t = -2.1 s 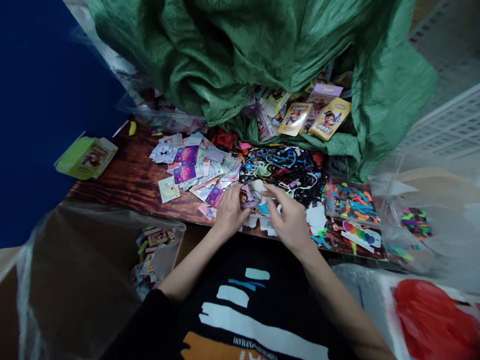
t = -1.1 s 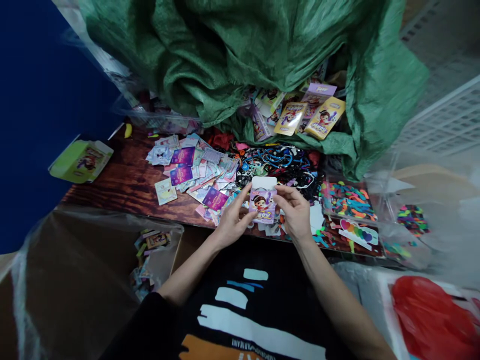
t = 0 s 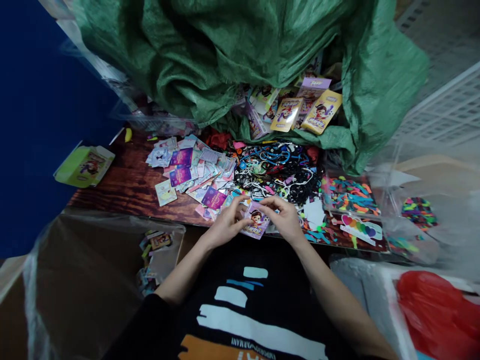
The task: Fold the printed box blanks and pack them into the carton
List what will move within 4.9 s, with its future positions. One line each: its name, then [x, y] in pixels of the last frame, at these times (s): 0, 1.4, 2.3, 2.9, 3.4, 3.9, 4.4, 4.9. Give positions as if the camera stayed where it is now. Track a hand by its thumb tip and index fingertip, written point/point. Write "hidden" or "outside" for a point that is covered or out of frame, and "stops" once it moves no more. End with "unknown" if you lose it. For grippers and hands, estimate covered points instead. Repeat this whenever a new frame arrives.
purple cartoon box: [256, 220] [256, 231] [248, 230] [234, 209] [186, 175] [178, 172] [160, 181] [160, 181]
pile of pastel printed cards: [193, 172] [195, 174] [213, 178] [208, 180] [208, 183] [215, 183] [210, 170] [209, 178]
left hand: [253, 221]/[251, 199] [163, 154]/[152, 146] [198, 160]/[189, 152] [200, 185]/[187, 176] [187, 174]/[181, 163] [201, 178]/[196, 169] [210, 171]/[203, 161] [210, 173]/[202, 161]
right hand: [257, 205]/[261, 206] [264, 215]/[260, 211] [253, 217]/[252, 213] [238, 193]/[239, 191] [191, 166]/[196, 163] [183, 165]/[189, 161] [185, 181]/[179, 176] [328, 107]/[329, 96]

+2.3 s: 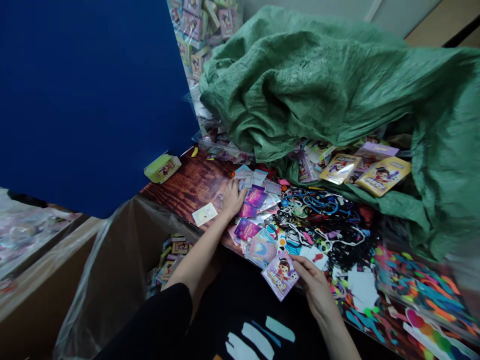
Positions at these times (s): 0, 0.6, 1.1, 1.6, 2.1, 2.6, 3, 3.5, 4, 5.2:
purple cartoon box: [281, 274] [272, 245] [239, 200] [230, 194] [213, 197] stops
purple cartoon box: [371, 156] [371, 156] [371, 156] [371, 156] [371, 156] [371, 156] [342, 175] [304, 199] [275, 236] [233, 220]
yellow cartoon box: [383, 176] [383, 176] [383, 176] [383, 176] [383, 176] [389, 175] [363, 188] stops
yellow cartoon box: [340, 168] [340, 168] [340, 168] [340, 168] [340, 168] [340, 168] [340, 168] [332, 192] [323, 195] [323, 195]
left hand: [245, 188]/[239, 179] [240, 210]/[230, 198] [232, 197]/[230, 186] [241, 204]/[239, 194] [252, 200]/[248, 189] [253, 202]/[247, 190] [264, 207]/[260, 194] [283, 215]/[280, 206] [274, 233]/[285, 245] [242, 236]/[235, 222]
right hand: [291, 261]/[287, 257] [282, 231]/[280, 229] [247, 195]/[249, 192] [237, 191]/[240, 188] [234, 204]/[231, 198] [393, 176]/[395, 166] unknown

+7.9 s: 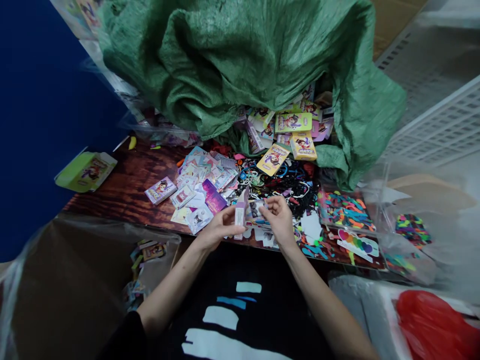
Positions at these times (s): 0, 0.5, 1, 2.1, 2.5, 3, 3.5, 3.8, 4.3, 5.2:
purple cartoon box: [241, 213] [244, 212] [252, 209] [239, 203] [238, 203] [240, 208] [238, 211] [239, 214] [237, 213] [234, 214]
small white printed packet: [257, 209] [268, 203] [270, 202] hidden hidden hidden hidden hidden hidden hidden
small colorful hair clip: hidden hidden hidden hidden hidden hidden [314, 249] [311, 242] [315, 239] hidden
left hand: [247, 230]/[248, 210] [242, 226]/[243, 202] [242, 219]/[249, 197] [244, 215]/[237, 193] [242, 214]/[234, 192] [243, 219]/[237, 195] [245, 224]/[236, 200] [247, 226]/[240, 202] [245, 226]/[238, 203] [237, 227]/[233, 204]
right hand: [256, 208]/[264, 205] [278, 200]/[278, 200] [275, 198]/[277, 204] [317, 226]/[312, 226] [340, 222]/[333, 221] [313, 230]/[310, 233] [315, 251]/[314, 247] [310, 242]/[311, 247] [314, 239]/[317, 240] [296, 205]/[288, 207]

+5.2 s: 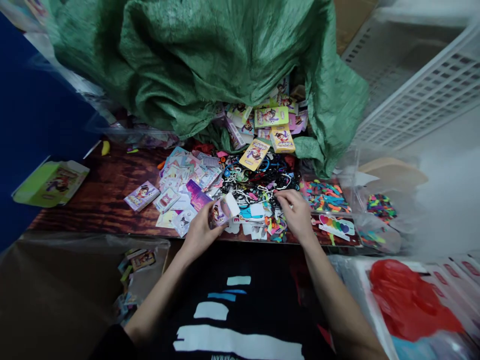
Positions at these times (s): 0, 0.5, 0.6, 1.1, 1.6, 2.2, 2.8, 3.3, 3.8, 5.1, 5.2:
purple cartoon box: [220, 212] [212, 211] [211, 210] [207, 213] [211, 213] [212, 213] [217, 213] [215, 213] [222, 206] [228, 209] [230, 210]
white bead bracelet: [283, 184] [285, 182] [288, 178] [286, 187] [290, 170] hidden hidden hidden hidden hidden hidden
red cord trinket: hidden hidden hidden hidden hidden hidden [257, 178] [254, 177] [264, 170] hidden hidden
left hand: [224, 224]/[218, 202] [218, 224]/[210, 203] [217, 224]/[209, 203] [214, 225]/[206, 205] [218, 225]/[210, 204] [217, 228]/[210, 205] [223, 226]/[215, 203] [221, 227]/[213, 204] [226, 219]/[219, 198] [227, 222]/[224, 199] [231, 223]/[226, 199]
right hand: [277, 197]/[270, 199] [287, 185]/[286, 188] [291, 180]/[291, 184] [282, 191]/[281, 194] [304, 155]/[301, 170] [265, 182]/[270, 183] [262, 178]/[260, 180] [259, 176]/[256, 178] [264, 172]/[269, 174] [238, 183]/[233, 185] [235, 177]/[230, 178]

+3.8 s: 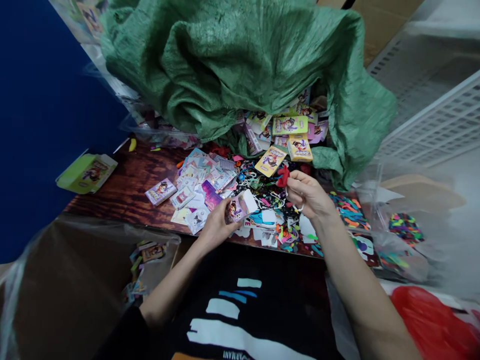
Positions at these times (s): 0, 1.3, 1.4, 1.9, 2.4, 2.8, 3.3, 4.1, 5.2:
thin cord bracelet: hidden [259, 197] [257, 199] [255, 204] [253, 207] [255, 204] hidden hidden hidden
right hand: [284, 179]/[288, 182] [257, 188]/[251, 189] [255, 182]/[249, 182] [260, 203]/[249, 196] [255, 206]/[252, 205] [254, 197]/[251, 191] [248, 201]/[243, 194] [251, 202]/[248, 202] [250, 208]/[243, 210]

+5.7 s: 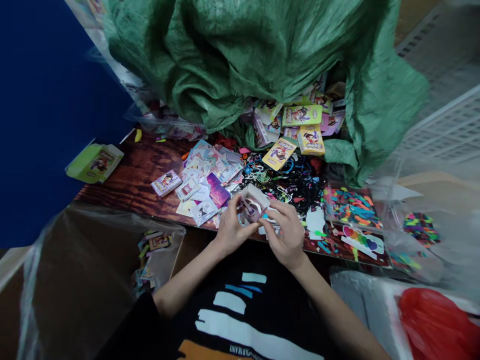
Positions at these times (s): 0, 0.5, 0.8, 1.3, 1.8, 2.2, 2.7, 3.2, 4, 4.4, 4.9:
purple cartoon box: [251, 208] [259, 211] [254, 218] [255, 221] [257, 225] [260, 226] [257, 216] [258, 221] [254, 225] [254, 222] [259, 225]
left hand: [258, 221]/[242, 194] [251, 215]/[247, 191] [250, 219]/[249, 201] [252, 219]/[249, 197] [254, 224]/[255, 197] [257, 224]/[258, 199] [254, 214]/[253, 195] [254, 221]/[255, 206] [250, 224]/[251, 201] [251, 219]/[249, 196] [255, 223]/[259, 200]
right hand: [265, 221]/[263, 216] [270, 199]/[267, 196] [266, 202]/[264, 197] [260, 208]/[262, 210] [261, 207]/[266, 210] [267, 207]/[270, 210] [278, 205]/[276, 203] [273, 206]/[274, 204] [263, 210]/[261, 214] [265, 209]/[260, 208] [265, 210]/[267, 212]

